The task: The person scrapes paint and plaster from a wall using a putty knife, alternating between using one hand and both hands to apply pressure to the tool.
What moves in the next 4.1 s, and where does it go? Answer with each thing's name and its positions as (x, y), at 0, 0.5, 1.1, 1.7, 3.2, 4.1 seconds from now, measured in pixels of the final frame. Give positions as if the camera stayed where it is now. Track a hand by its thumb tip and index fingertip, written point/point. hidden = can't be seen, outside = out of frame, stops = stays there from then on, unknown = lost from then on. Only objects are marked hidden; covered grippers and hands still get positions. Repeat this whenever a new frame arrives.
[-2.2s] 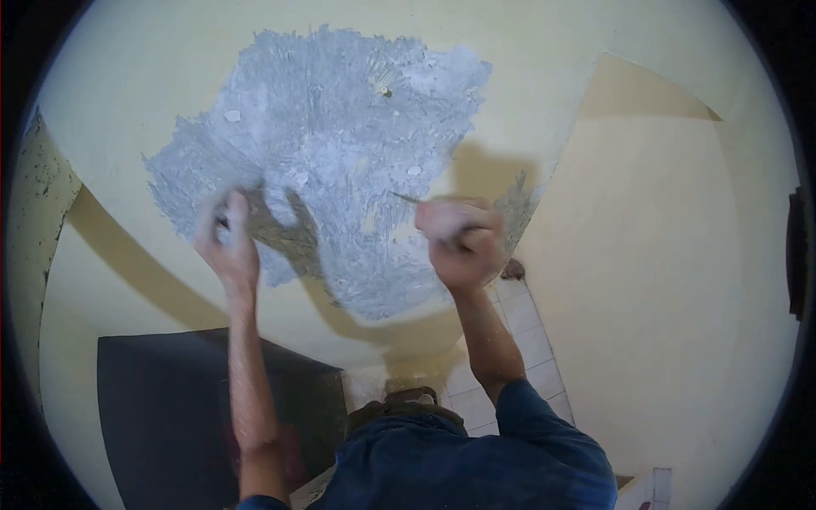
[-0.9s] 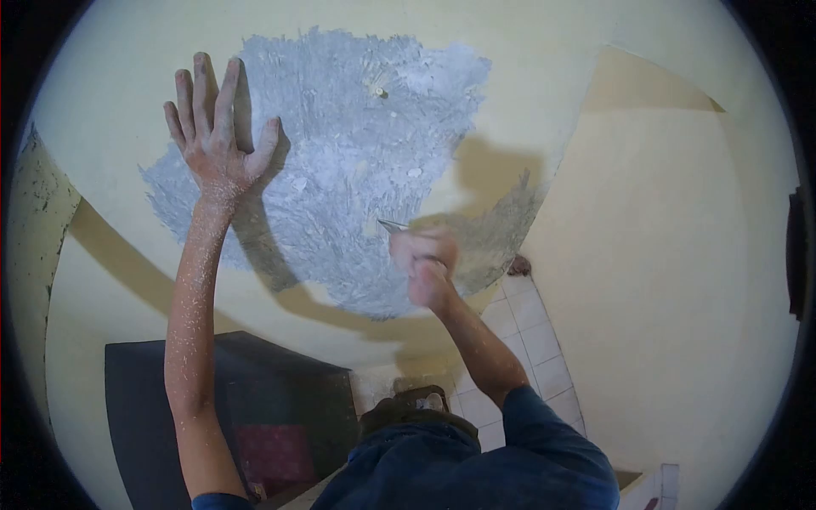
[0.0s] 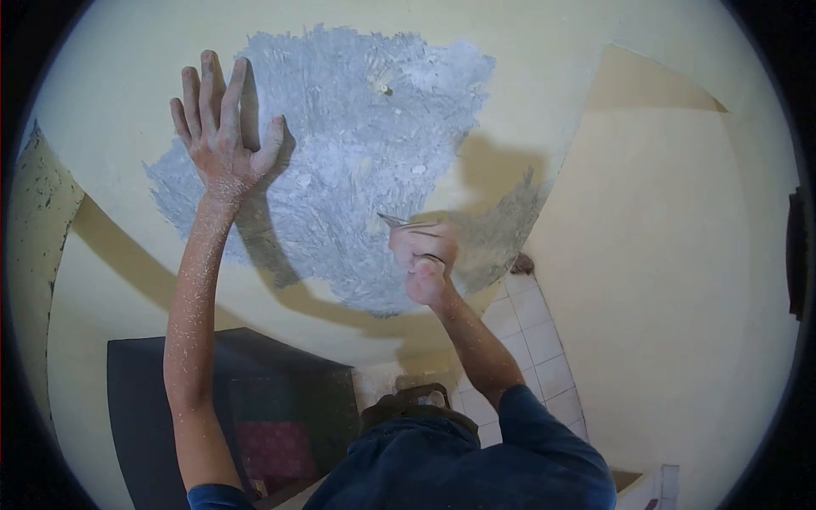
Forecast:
metal putty knife with wooden handle: (398, 224) (397, 224) (397, 226) (413, 232) (372, 240) (407, 272)
left hand: (277, 114)/(245, 62) (277, 113)/(244, 61) (274, 114)/(246, 62) (277, 114)/(247, 63) (276, 118)/(254, 66) (395, 256)/(409, 257)
right hand: (431, 275)/(423, 270) (430, 269)/(424, 268) (424, 252)/(422, 265) (481, 242)/(472, 263) (406, 225)/(410, 251) (432, 300)/(423, 276)

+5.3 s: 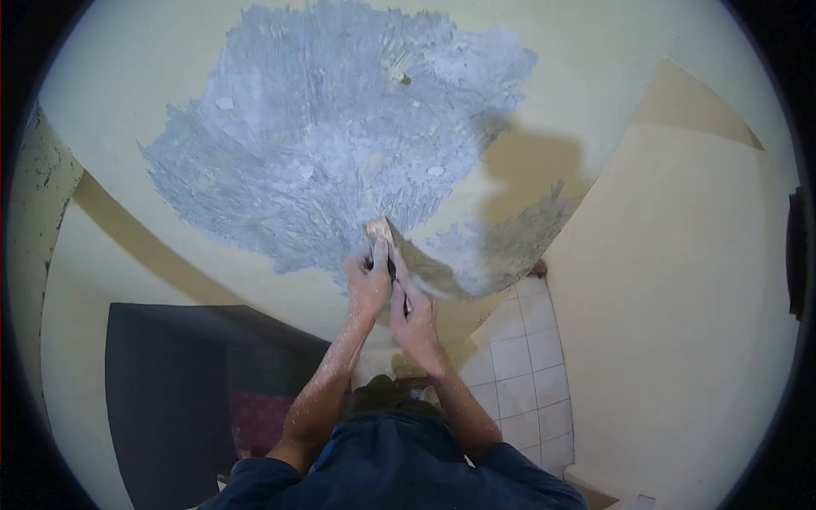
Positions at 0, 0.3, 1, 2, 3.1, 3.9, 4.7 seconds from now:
metal putty knife with wooden handle: (388, 255) (383, 264) (382, 252) (376, 241) (383, 238) (397, 269) (396, 270)
left hand: (383, 245)/(393, 254) (379, 255)/(387, 272) (378, 239)/(378, 259) (370, 226)/(372, 249) (378, 230)/(376, 255) (393, 256)/(390, 273) (395, 258)/(390, 275)
right hand: (397, 292)/(399, 259) (388, 300)/(393, 270) (387, 287)/(390, 258) (381, 280)/(385, 242) (385, 289)/(393, 254) (395, 299)/(404, 270) (397, 303)/(406, 277)

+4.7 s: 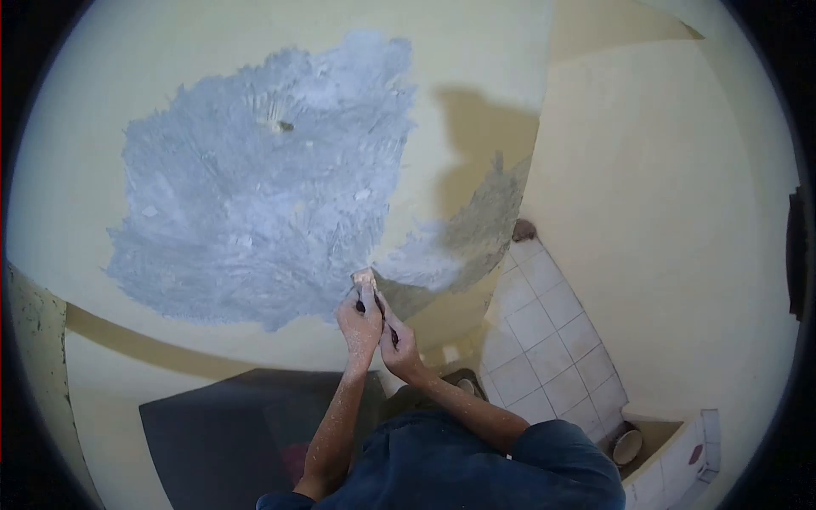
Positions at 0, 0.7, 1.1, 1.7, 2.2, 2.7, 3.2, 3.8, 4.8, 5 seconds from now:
metal putty knife with wooden handle: (372, 295) (371, 298) (389, 304) (397, 346) (381, 309) (372, 295) (374, 286) (390, 291) stops
left hand: (366, 284)/(368, 301) (363, 287)/(369, 304) (378, 291)/(382, 305) (388, 295)/(385, 301) (383, 297)/(382, 309) (377, 276)/(368, 296) (381, 268)/(370, 288) (349, 171)/(379, 136) (379, 145)/(406, 99) (381, 146)/(413, 100)
right hand: (384, 325)/(384, 297) (379, 329)/(381, 298) (413, 336)/(413, 301) (402, 388)/(369, 370) (365, 333)/(360, 331) (367, 306)/(352, 317) (373, 301)/(356, 315) (381, 315)/(395, 282) (374, 301)/(386, 268) (372, 303)/(383, 270)

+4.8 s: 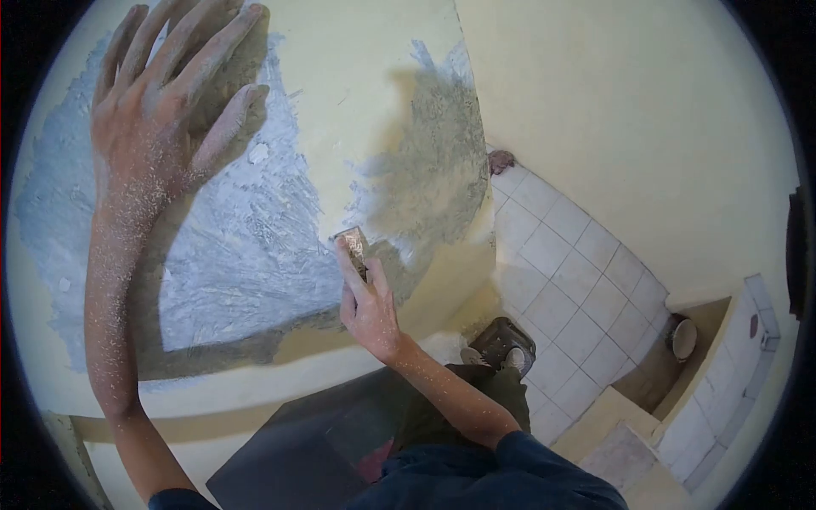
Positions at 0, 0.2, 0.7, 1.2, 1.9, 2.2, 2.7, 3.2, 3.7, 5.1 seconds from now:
left hand: (239, 80)/(248, 13) (241, 79)/(255, 8) (242, 85)/(248, 14) (230, 91)/(236, 27) (234, 89)/(243, 26) (232, 98)/(234, 38) (220, 97)/(224, 41) (230, 124)/(240, 67) (262, 180)/(271, 130) (249, 174)/(271, 126)
right hand: (351, 285)/(342, 239) (351, 288)/(342, 243) (345, 288)/(338, 245) (352, 291)/(343, 248) (349, 285)/(334, 231) (346, 290)/(332, 245) (344, 284)/(328, 232) (342, 277)/(324, 228) (346, 290)/(331, 242) (346, 281)/(332, 230)

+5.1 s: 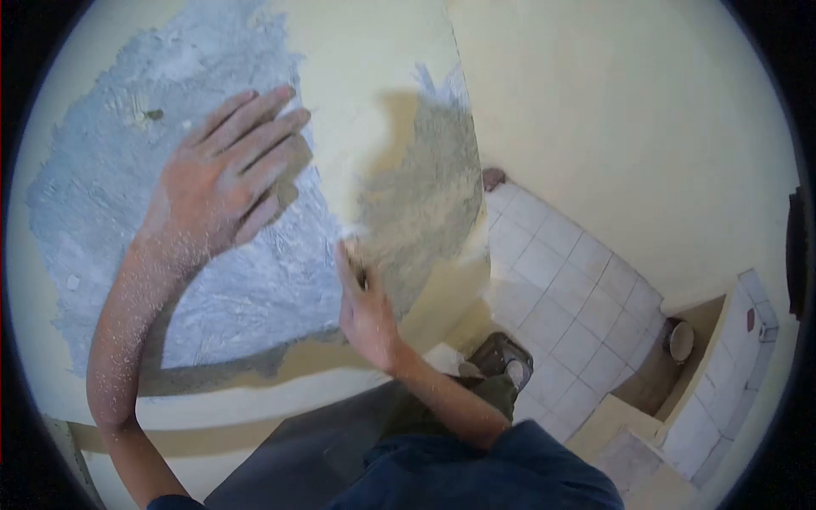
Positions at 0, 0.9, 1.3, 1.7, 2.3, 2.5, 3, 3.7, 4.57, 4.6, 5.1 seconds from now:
metal putty knife with wooden handle: (356, 265) (363, 262) (368, 263) (421, 270) (376, 251) (376, 246) (374, 247) (365, 241) (365, 241) (364, 233) (355, 228)
left hand: (269, 182)/(292, 138) (279, 257)/(323, 135) (286, 251)/(319, 134) (296, 240)/(333, 136) (302, 237)/(328, 153) (306, 235)/(329, 152) (311, 235)/(328, 151) (310, 235)/(329, 154) (284, 215)/(319, 134) (283, 215)/(319, 134) (286, 212)/(313, 131)
right hand: (352, 291)/(339, 242) (356, 295)/(351, 242) (366, 289)/(361, 243) (414, 284)/(421, 250) (370, 254)/(373, 260) (371, 243)/(373, 260) (367, 244)/(369, 265) (357, 240)/(359, 250) (352, 238)/(360, 265) (352, 232)/(360, 258) (343, 229)/(353, 259)

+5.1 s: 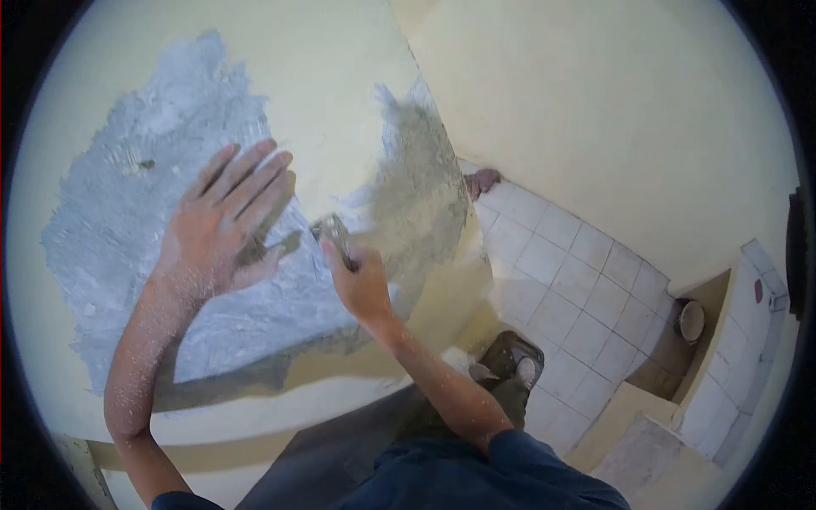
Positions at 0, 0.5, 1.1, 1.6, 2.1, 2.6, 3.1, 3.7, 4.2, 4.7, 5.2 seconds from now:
metal putty knife with wooden handle: (339, 244) (339, 240) (357, 240) (362, 236) (362, 233) (360, 236) (367, 228) (373, 249) (375, 237) (381, 222) (386, 224)
left hand: (269, 236)/(283, 164) (255, 243)/(264, 175) (239, 191)/(241, 148) (246, 182)/(246, 132) (247, 192)/(250, 140) (240, 194)/(247, 137) (242, 198)/(246, 145) unknown
right hand: (328, 246)/(340, 272) (329, 239)/(343, 271) (347, 242)/(350, 260) (355, 240)/(356, 248) (355, 232)/(360, 252) (351, 236)/(356, 254) (359, 228)/(363, 251) (362, 245)/(362, 266) (366, 230)/(364, 251) (371, 220)/(368, 241) (375, 226)/(372, 249)

